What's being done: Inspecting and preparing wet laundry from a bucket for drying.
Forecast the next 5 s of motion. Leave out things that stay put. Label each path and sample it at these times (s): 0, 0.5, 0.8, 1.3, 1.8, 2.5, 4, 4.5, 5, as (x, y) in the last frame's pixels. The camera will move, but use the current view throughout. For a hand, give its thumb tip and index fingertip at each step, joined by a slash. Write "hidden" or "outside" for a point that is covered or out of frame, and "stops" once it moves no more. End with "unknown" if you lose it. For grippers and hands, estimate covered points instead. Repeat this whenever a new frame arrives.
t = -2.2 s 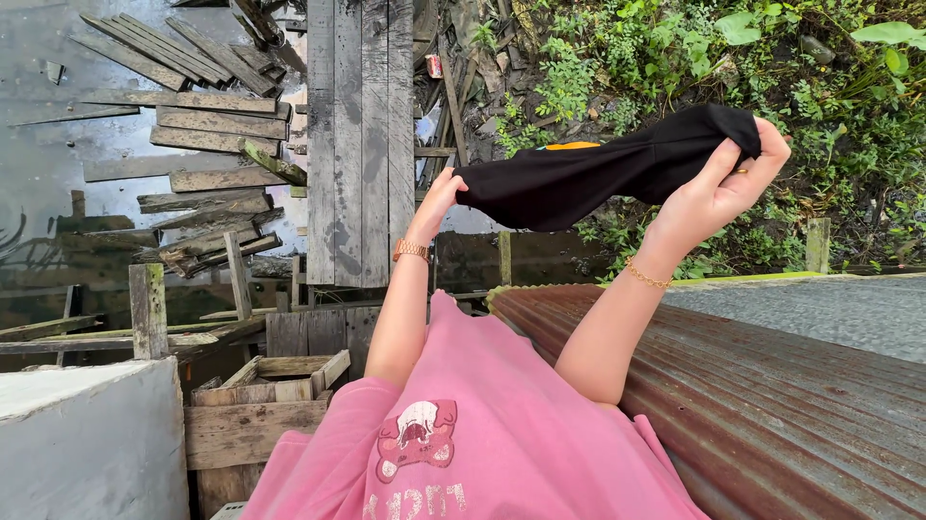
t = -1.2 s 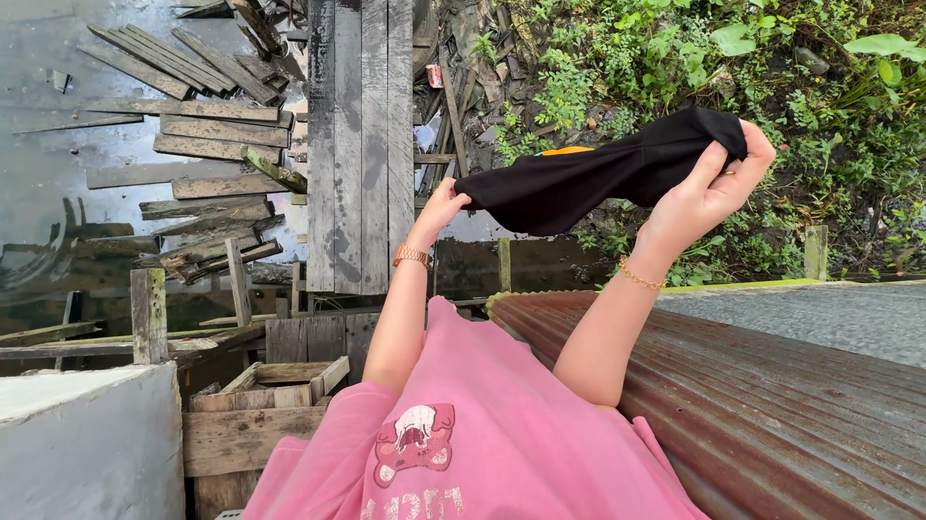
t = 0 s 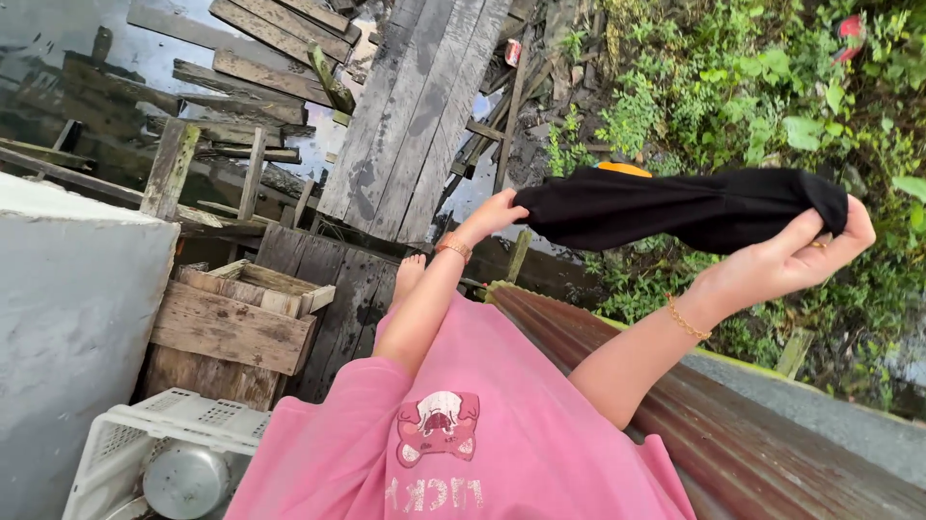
black garment with orange print: (673, 205) (595, 205) (561, 209) (499, 196) (479, 189) (486, 185) (401, 190) (355, 195) (347, 195)
left hand: (527, 211)/(520, 205) (448, 161)/(441, 158) (438, 163)/(430, 159) (405, 134)/(394, 126) (443, 153)/(422, 122) (480, 185)/(480, 177) (385, 189)/(373, 193) (342, 200)/(335, 204) (346, 209)/(340, 210)
right hand: (817, 212)/(844, 199) (738, 209)/(749, 197) (694, 210)/(700, 204) (611, 226)/(619, 219) (541, 183)/(545, 170) (491, 179)/(507, 157) (460, 168)/(471, 144) (417, 148)/(412, 155) (362, 229)/(372, 195)

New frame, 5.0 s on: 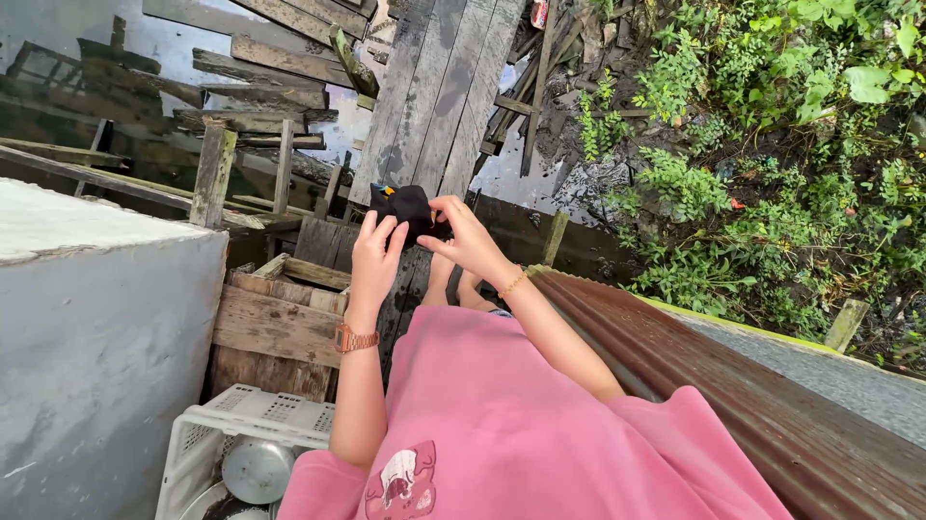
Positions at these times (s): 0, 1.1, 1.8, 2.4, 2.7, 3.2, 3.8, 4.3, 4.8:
black garment with orange print: (404, 209) (399, 218) (405, 208) (389, 216) (395, 216) (427, 209) (402, 186) (336, 168) (329, 191)
left hand: (404, 225)/(397, 226) (399, 230)/(390, 231) (391, 222)/(378, 227) (365, 225)/(355, 229) (361, 225)/(353, 234) (370, 239)/(372, 226) (283, 221)/(291, 210) (405, 224)/(402, 201) (384, 212)/(381, 194)
right hand: (419, 242)/(428, 206) (414, 239)/(424, 215) (405, 233)/(421, 211) (393, 245)/(407, 231) (405, 241)/(412, 230) (497, 201)/(499, 186) (533, 146)/(542, 136) (366, 201)/(349, 193) (391, 193)/(398, 170)

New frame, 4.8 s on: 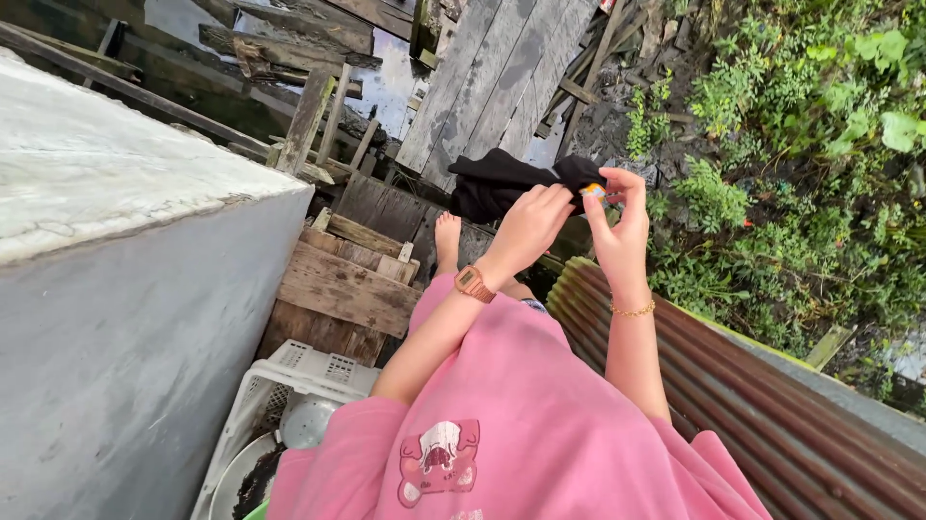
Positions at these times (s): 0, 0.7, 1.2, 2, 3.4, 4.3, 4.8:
black garment with orange print: (514, 181) (600, 185) (603, 197) (574, 209) (582, 233) (548, 258) (535, 251)
left hand: (569, 212)/(570, 194) (582, 202)/(578, 198) (569, 193)/(573, 185) (509, 235)/(507, 221) (491, 289)/(488, 283) (479, 283)/(480, 285) (464, 277)/(469, 283)
right hand: (589, 196)/(604, 174) (626, 215)/(633, 217) (624, 236)/(631, 230) (584, 256)/(597, 256) (619, 308)/(633, 305) (552, 340)/(570, 335) (539, 320)/(555, 313)

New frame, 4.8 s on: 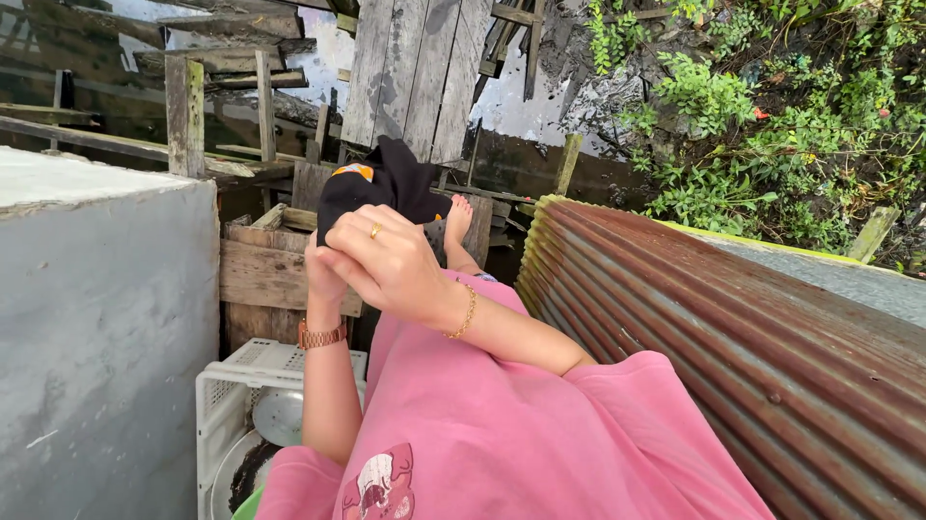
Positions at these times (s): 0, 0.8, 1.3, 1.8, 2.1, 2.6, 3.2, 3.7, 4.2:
black garment with orange print: (376, 185) (386, 182) (392, 169) (327, 146) (310, 140) (290, 146) (324, 148) (406, 145) (441, 173)
left hand: (340, 234)/(354, 240) (353, 208)/(360, 208) (364, 178)/(372, 173) (365, 190)/(357, 180) (332, 205)/(327, 207) (299, 215)/(291, 228) (272, 217)/(259, 203) (347, 185)/(342, 194) (393, 199)/(387, 208)
right hand: (323, 258)/(337, 246) (329, 273)/(347, 263) (397, 214)/(402, 210) (446, 44)/(451, 22) (408, 14)/outside (405, 8)/outside (505, 169)/(502, 173) (481, 183)/(472, 180) (468, 208)/(469, 188)

